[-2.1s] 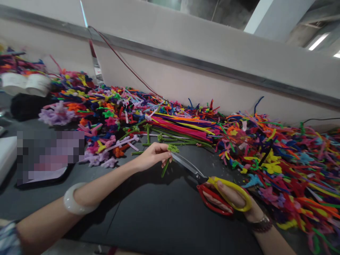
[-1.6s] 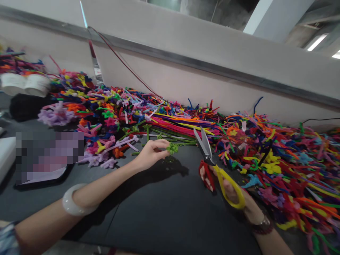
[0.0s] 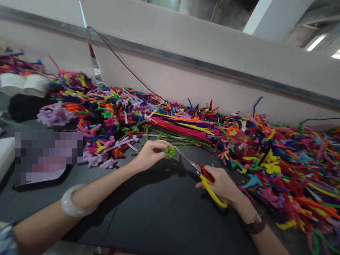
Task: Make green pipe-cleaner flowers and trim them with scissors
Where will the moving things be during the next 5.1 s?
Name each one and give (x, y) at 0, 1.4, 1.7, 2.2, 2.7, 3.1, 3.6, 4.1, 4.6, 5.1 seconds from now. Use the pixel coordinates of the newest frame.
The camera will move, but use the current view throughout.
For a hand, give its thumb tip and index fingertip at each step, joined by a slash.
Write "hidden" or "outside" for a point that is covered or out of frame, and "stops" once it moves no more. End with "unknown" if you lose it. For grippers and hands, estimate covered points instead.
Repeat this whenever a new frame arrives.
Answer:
scissors with red and yellow handles: (202, 174) (207, 163) (207, 163) (215, 158) (205, 166) (202, 167) (202, 167) (204, 165) (202, 167) (208, 164)
left hand: (169, 153)/(173, 155) (174, 158)/(175, 162) (174, 158)/(175, 162) (174, 156)/(176, 160) (172, 153)/(173, 157) (173, 153)/(173, 157) (172, 153)/(173, 157) (171, 153)/(172, 157) (169, 152)/(173, 154) (169, 152)/(172, 154)
right hand: (195, 182)/(204, 179) (210, 166)/(212, 160) (211, 166)/(212, 159) (211, 162)/(215, 158) (200, 172)/(207, 160) (199, 175)/(203, 163) (201, 172)/(205, 163) (200, 171)/(206, 161) (200, 174)/(204, 165) (201, 170)/(208, 163)

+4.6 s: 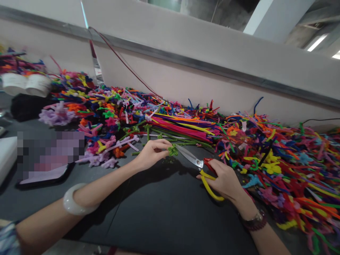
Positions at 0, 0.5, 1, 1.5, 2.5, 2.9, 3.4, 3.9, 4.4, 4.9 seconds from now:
scissors with red and yellow handles: (202, 167) (208, 163) (201, 169) (201, 168) (207, 162) (201, 169) (201, 169) (205, 165) (202, 166) (202, 166)
left hand: (169, 152)/(173, 154) (170, 152)/(173, 154) (168, 151)/(169, 154) (168, 150)/(166, 155) stops

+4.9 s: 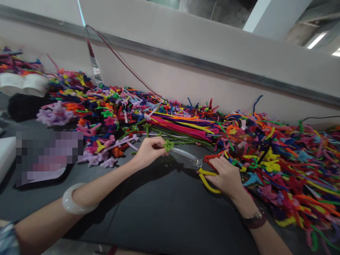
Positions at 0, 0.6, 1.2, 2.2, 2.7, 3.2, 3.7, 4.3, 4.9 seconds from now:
scissors with red and yellow handles: (202, 165) (201, 165) (200, 166) (199, 166) (200, 166) (201, 166) (202, 161) (209, 164) (209, 164)
green pipe-cleaner flower: (168, 146) (168, 145) (168, 145) (168, 145) (168, 146) (168, 147) (168, 147) (175, 159) (178, 159)
left hand: (169, 149)/(165, 153) (169, 149)/(165, 153) (170, 148)/(165, 152) (166, 149)/(165, 152) (166, 148)/(164, 152) (163, 147)/(164, 150) (168, 149)/(169, 148) (170, 158)/(172, 162) (174, 163)/(180, 161)
right hand: (201, 171)/(207, 163) (197, 172)/(204, 162) (197, 172)/(203, 163) (197, 175)/(204, 164) (198, 174)/(204, 163) (198, 173)/(204, 163) (202, 168)/(206, 160) (199, 167)/(193, 166) (184, 162)/(181, 164)

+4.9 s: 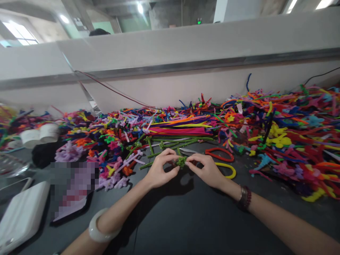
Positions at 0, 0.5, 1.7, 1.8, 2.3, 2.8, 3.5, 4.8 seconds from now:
scissors with red and yellow handles: (210, 159) (210, 159) (210, 159) (210, 159) (210, 159) (210, 159) (212, 155) (218, 159)
green pipe-cleaner flower: (181, 161) (183, 165) (184, 188) (184, 187) (149, 146) (136, 139) (144, 142) hidden
left hand: (178, 166)/(184, 162) (182, 167)/(184, 167) (181, 182)/(187, 183) (177, 186)/(187, 185) (147, 144)/(147, 143) (134, 137)/(135, 137) (143, 138)/(144, 134) (166, 154)/(164, 156)
right hand: (187, 162)/(185, 165) (189, 166)/(188, 170) (191, 172)/(186, 174) (192, 168)/(186, 170) (198, 159)/(192, 152) (200, 157)/(195, 151) (202, 157)/(197, 153) (208, 155)/(204, 146)

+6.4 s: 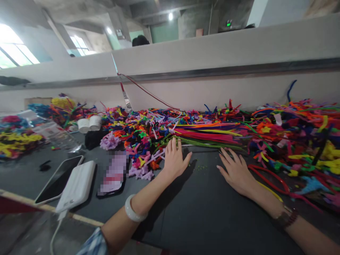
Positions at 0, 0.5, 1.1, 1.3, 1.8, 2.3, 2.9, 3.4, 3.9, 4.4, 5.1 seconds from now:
long green pipe cleaner: (210, 146) (210, 146) (210, 146) (218, 137) (252, 113) (228, 134) (219, 175) (221, 173) (220, 173) (230, 167) (232, 165)
left hand: (190, 153)/(179, 141) (183, 148)/(182, 135) (173, 150)/(175, 135) (172, 151)/(171, 135) (186, 163)/(196, 163) (203, 157)/(212, 165) (218, 178)/(216, 189) (218, 179)/(216, 191) (218, 181)/(216, 192) (219, 184)/(220, 178) (212, 171)/(212, 156)
right hand: (219, 165)/(219, 155) (218, 162)/(218, 153) (211, 148)/(208, 148) (220, 129)/(216, 134) (246, 115)/(241, 124) (226, 140)/(216, 135) (225, 166)/(218, 147) (225, 168)/(223, 151) (223, 172)/(220, 152) (225, 161)/(222, 167) (229, 159)/(227, 164)

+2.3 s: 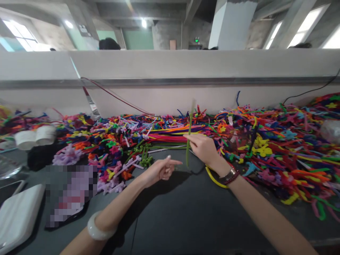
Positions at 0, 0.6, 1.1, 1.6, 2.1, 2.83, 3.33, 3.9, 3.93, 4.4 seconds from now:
long green pipe cleaner: (189, 135) (182, 171) (184, 169) (183, 169) (191, 162) (191, 161) (189, 182) (178, 183) stops
left hand: (172, 157)/(182, 164) (184, 174)/(184, 184) (184, 175)/(184, 185) (185, 177)/(184, 187) (185, 179)/(188, 174) (180, 168)/(181, 156) (190, 200)/(187, 206) (184, 175)/(184, 179) stops
right hand: (191, 140)/(183, 136) (189, 162)/(185, 146) (190, 164)/(189, 149) (189, 167)/(187, 150) (190, 158)/(189, 163) (193, 156)/(192, 161) (196, 154)/(194, 157) (204, 159)/(209, 167) (210, 162)/(216, 172) unknown

